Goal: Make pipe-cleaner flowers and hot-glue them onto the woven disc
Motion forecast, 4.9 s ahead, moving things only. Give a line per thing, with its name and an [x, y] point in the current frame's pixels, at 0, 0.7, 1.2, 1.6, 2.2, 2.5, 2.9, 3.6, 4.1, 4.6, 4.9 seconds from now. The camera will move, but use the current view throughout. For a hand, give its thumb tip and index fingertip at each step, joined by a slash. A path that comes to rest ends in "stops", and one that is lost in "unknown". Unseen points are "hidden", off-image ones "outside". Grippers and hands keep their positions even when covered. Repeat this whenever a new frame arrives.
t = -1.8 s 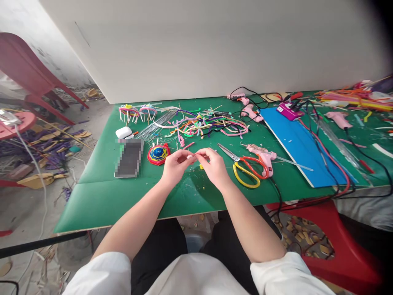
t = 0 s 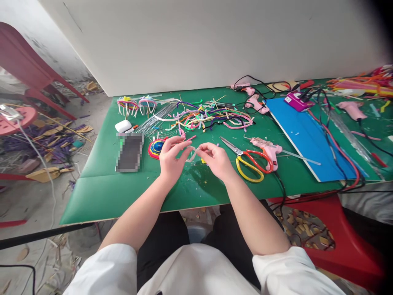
left hand: [191, 148]/[192, 145] [194, 151]/[195, 147] [195, 150]/[195, 150] [194, 150]/[194, 143] [194, 149]/[195, 146] [195, 150]/[195, 148] [194, 150]/[196, 145] [195, 152]/[190, 144] [196, 150]/[188, 140] stops

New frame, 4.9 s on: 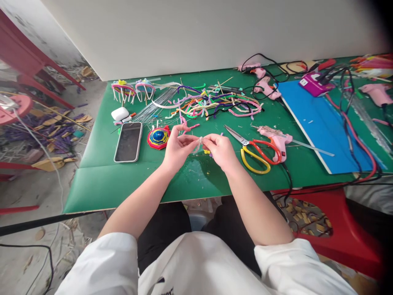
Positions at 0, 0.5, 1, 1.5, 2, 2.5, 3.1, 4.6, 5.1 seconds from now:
left hand: [201, 142]/[188, 132] [199, 141]/[189, 127] [198, 140]/[190, 130] [198, 141]/[187, 134] [198, 141]/[185, 135] [199, 140]/[193, 133] [197, 143]/[197, 143] [200, 146]/[199, 133] [199, 141]/[198, 140]
right hand: [200, 138]/[200, 145] [201, 137]/[201, 142] [201, 137]/[201, 144] [200, 136]/[201, 144] [199, 136]/[199, 144] [200, 139]/[199, 140] [200, 141]/[198, 144] [198, 140]/[202, 146] [200, 135]/[200, 137]

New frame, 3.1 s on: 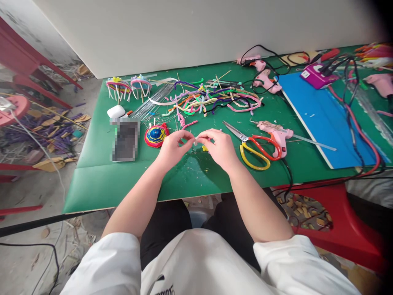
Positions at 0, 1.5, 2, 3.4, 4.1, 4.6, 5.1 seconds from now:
white pipe cleaner: [195, 141] [198, 138] [196, 132] [197, 136] stops
left hand: [194, 140]/[195, 140] [197, 143]/[196, 130] [196, 138]/[195, 137] stops
right hand: [198, 138]/[196, 142] [195, 138]/[200, 143] [197, 132]/[198, 134] [197, 136]/[199, 135] [195, 135]/[196, 136] stops

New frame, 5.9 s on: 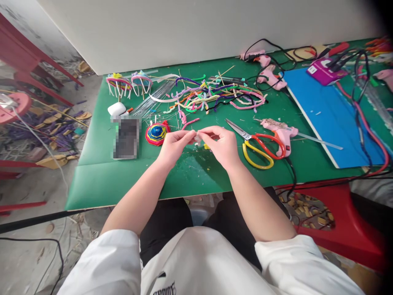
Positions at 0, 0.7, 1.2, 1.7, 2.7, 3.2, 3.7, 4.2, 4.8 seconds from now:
left hand: [197, 133]/[200, 135] [200, 139]/[201, 131] [198, 135]/[199, 135] [200, 138]/[201, 140] [200, 138]/[196, 143] [197, 137]/[197, 140] [199, 137]/[197, 143] [202, 138]/[198, 141] [200, 138]/[200, 137]

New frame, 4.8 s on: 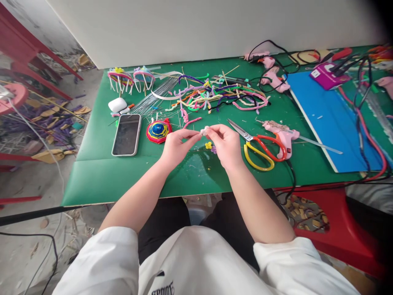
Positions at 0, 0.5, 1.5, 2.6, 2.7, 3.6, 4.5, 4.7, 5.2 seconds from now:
white pipe cleaner: [204, 131] [203, 129] [200, 124] [201, 130] [202, 131] [205, 129] [195, 129] [198, 131] [201, 140]
red and yellow handled scissors: [256, 145] [256, 145] [256, 145] [256, 145] [256, 145] [256, 145] [257, 144] [267, 149] [249, 152]
left hand: [202, 137]/[203, 136] [199, 135]/[199, 133] [201, 134]/[201, 129] [199, 131]/[199, 131] [200, 132]/[199, 132] [201, 132]/[202, 132] [198, 132]/[195, 134] [200, 135]/[197, 137] [207, 147]/[207, 145]
right hand: [206, 129]/[205, 132] [204, 127]/[204, 131] [206, 130]/[202, 129] [204, 132]/[201, 133] [204, 132]/[202, 135] [205, 131]/[204, 132] [256, 152]/[263, 145] [252, 162]/[268, 142] [241, 164]/[255, 145]

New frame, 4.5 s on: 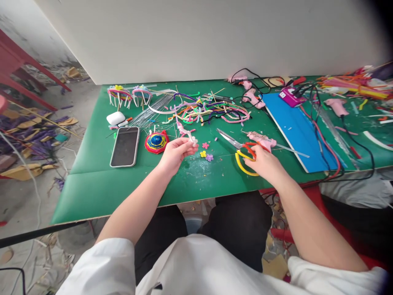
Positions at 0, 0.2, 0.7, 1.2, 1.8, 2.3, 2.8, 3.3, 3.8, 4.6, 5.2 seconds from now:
white pipe cleaner: [193, 139] [195, 141] [198, 149] [203, 148] [204, 150] [202, 146] [201, 145] stops
red and yellow handled scissors: [244, 152] [252, 155] [238, 158] [239, 159] [233, 159] [238, 143] stops
left hand: [196, 142]/[192, 144] [197, 145]/[195, 147] [204, 155]/[203, 153] [205, 154]/[204, 154] [204, 151]/[203, 152] [203, 148]/[200, 149] [203, 148]/[200, 147] [201, 144]/[198, 144] stops
right hand: [244, 158]/[249, 152] [241, 166]/[252, 149] [232, 169]/[243, 152] [235, 166]/[244, 152] [229, 163]/[240, 156] [234, 146]/[236, 141] [203, 145]/[200, 146] stops

